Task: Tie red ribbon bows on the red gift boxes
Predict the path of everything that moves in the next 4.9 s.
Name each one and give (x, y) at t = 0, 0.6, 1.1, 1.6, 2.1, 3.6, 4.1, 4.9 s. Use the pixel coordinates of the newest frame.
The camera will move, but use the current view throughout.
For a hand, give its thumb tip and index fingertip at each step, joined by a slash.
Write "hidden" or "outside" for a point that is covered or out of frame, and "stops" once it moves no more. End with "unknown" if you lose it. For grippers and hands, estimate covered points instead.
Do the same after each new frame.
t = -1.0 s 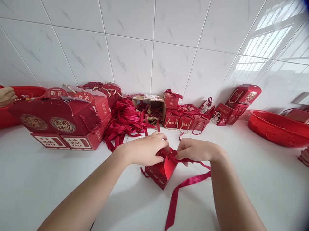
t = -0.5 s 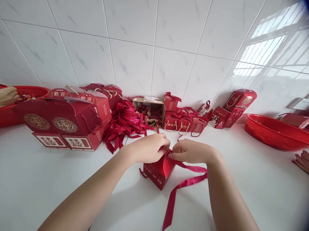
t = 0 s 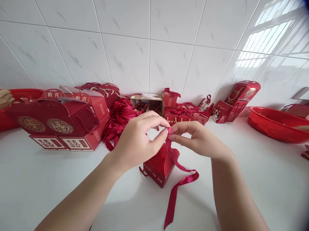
small red gift box: (160, 167) (160, 165) (160, 164) (161, 165) (162, 166) (166, 168) (161, 189) (159, 199)
red satin ribbon: (186, 171) (186, 149) (184, 166) (176, 169) (178, 169) (182, 167) (188, 198) (193, 204)
left hand: (166, 129)/(170, 131) (154, 154)/(156, 148) (153, 142)/(154, 142) (153, 142)/(150, 145) (152, 145)/(149, 146) (146, 140)/(147, 138) (150, 168)/(148, 169) (157, 189)/(148, 184)
right hand: (170, 137)/(169, 142) (244, 112)/(239, 112) (183, 130)/(180, 138) (163, 143)/(161, 149) (163, 146)/(164, 151) (190, 153)/(188, 159) (176, 172)/(179, 184) (174, 193)/(187, 201)

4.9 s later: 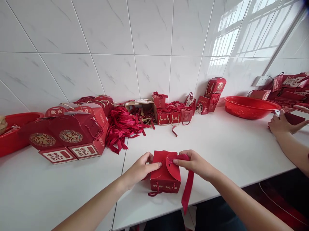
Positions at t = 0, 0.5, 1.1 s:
red satin ribbon: (188, 167) (180, 160) (175, 163)
left hand: (162, 162)/(155, 163) (158, 162)/(145, 168) (154, 160)/(140, 167)
right hand: (174, 160)/(183, 166) (180, 151)/(194, 159) (181, 154)/(195, 163)

